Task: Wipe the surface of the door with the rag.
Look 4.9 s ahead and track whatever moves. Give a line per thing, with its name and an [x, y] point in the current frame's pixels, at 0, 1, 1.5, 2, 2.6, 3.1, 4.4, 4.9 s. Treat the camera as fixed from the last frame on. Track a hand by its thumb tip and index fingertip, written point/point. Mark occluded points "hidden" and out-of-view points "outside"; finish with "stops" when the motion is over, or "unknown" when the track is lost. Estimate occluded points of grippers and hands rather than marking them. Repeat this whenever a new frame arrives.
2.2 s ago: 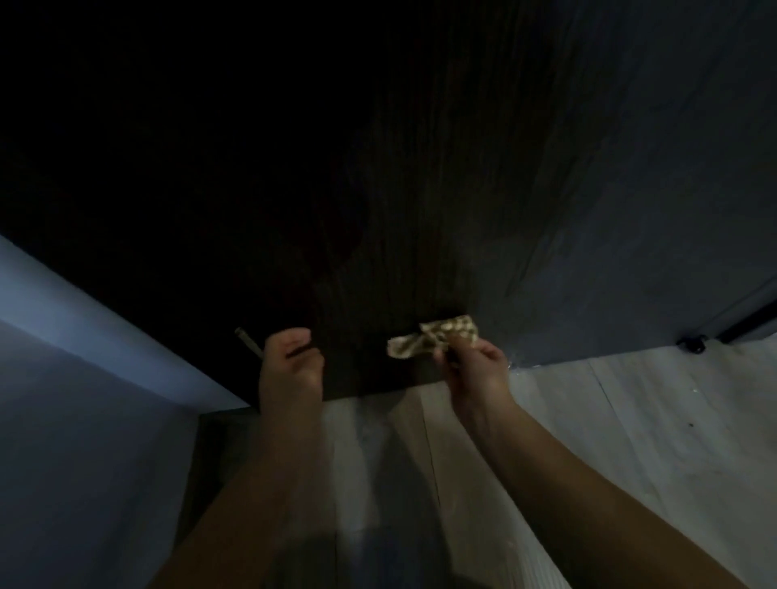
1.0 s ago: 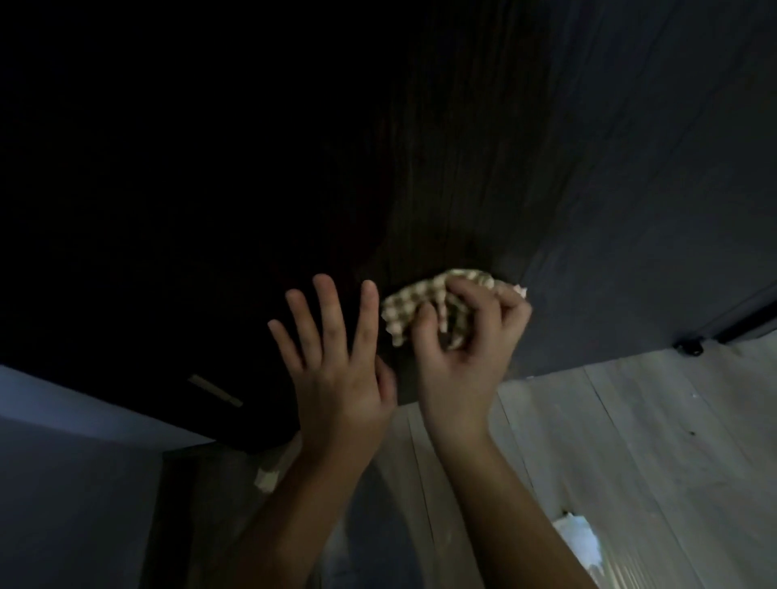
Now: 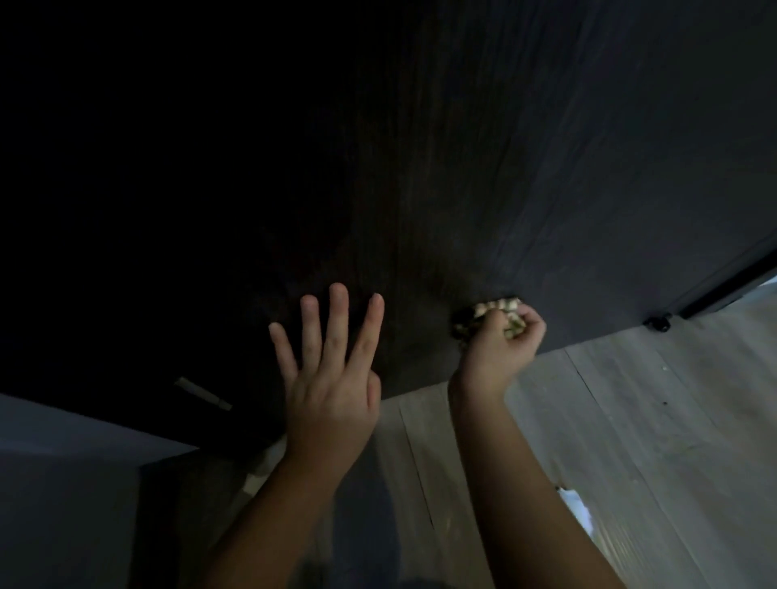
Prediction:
yellow checkered rag: [495, 317] [482, 338] [469, 347] [332, 383] [287, 369] [284, 363] [273, 372] [308, 372]
left hand: [365, 364]/[371, 292] [359, 415]/[369, 343] [355, 422]/[365, 350] [320, 397]/[332, 392] [287, 388]/[288, 373] [294, 349]/[296, 346] [276, 364]/[280, 365] unknown
right hand: [497, 317]/[511, 307] [481, 335]/[493, 327] [468, 346]/[476, 339] [340, 378]/[330, 371] [399, 381]/[384, 371] [403, 398]/[391, 390] unknown

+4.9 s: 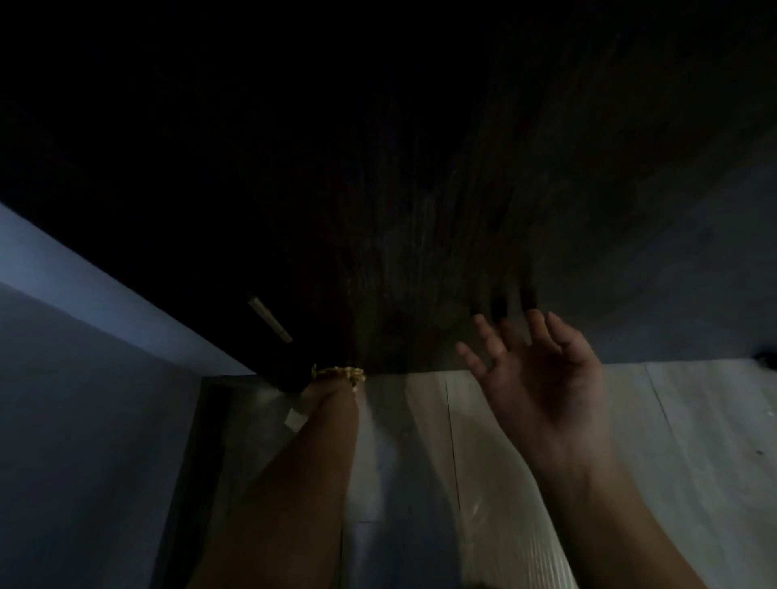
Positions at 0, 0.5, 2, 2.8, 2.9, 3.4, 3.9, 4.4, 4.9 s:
yellow checkered rag: [371, 322] [397, 329] hidden hidden hidden hidden hidden hidden hidden

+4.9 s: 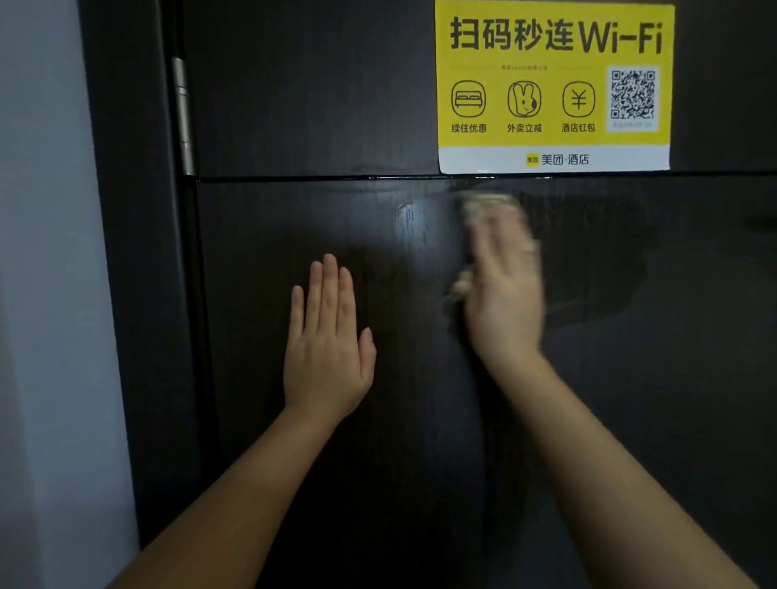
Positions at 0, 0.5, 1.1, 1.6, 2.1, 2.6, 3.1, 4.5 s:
yellow checkered rag: [486, 231] [609, 332] [498, 435] [473, 531] [480, 518] [413, 458] outside outside
left hand: [363, 325]/[337, 268] [390, 402]/[371, 343] [403, 467]/[387, 405] [402, 543]/[389, 480] [371, 582]/[378, 511] [310, 575]/[303, 503] outside/[381, 583] outside
right hand: [485, 277]/[484, 215] [587, 371]/[611, 319] [481, 479]/[490, 426] [459, 583]/[466, 525] [454, 562]/[472, 508] [399, 512]/[397, 457] outside outside

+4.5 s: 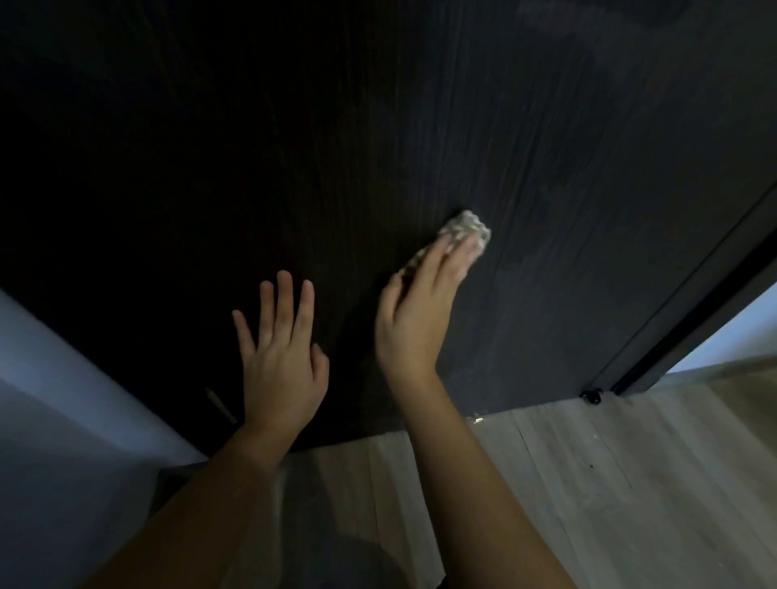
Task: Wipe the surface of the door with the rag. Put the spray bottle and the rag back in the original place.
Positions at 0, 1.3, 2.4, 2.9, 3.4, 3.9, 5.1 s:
yellow checkered rag: [456, 238] [448, 236] [348, 302] hidden outside outside hidden
left hand: [315, 348]/[300, 281] [319, 350]/[304, 284] [115, 415]/[153, 359] unknown
right hand: [404, 273]/[453, 236] [404, 288]/[444, 236] [375, 296]/[364, 249] unknown

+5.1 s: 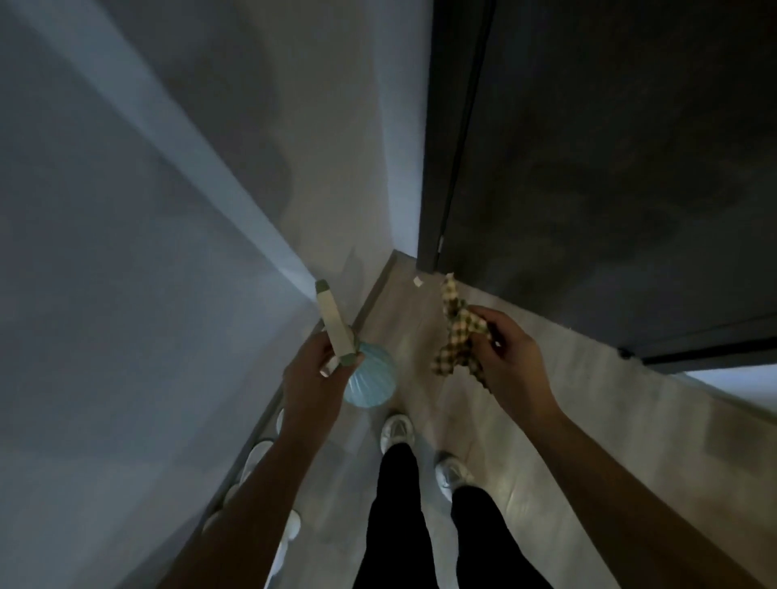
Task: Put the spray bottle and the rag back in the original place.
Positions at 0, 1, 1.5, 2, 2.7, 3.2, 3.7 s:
yellow checkered rag: [461, 336] outside outside outside outside outside outside
blue spray bottle with white head: [358, 363] outside outside outside outside outside outside
left hand: [360, 356]/[353, 337] outside outside outside outside outside outside
right hand: [477, 337]/[467, 313] outside outside outside outside outside outside

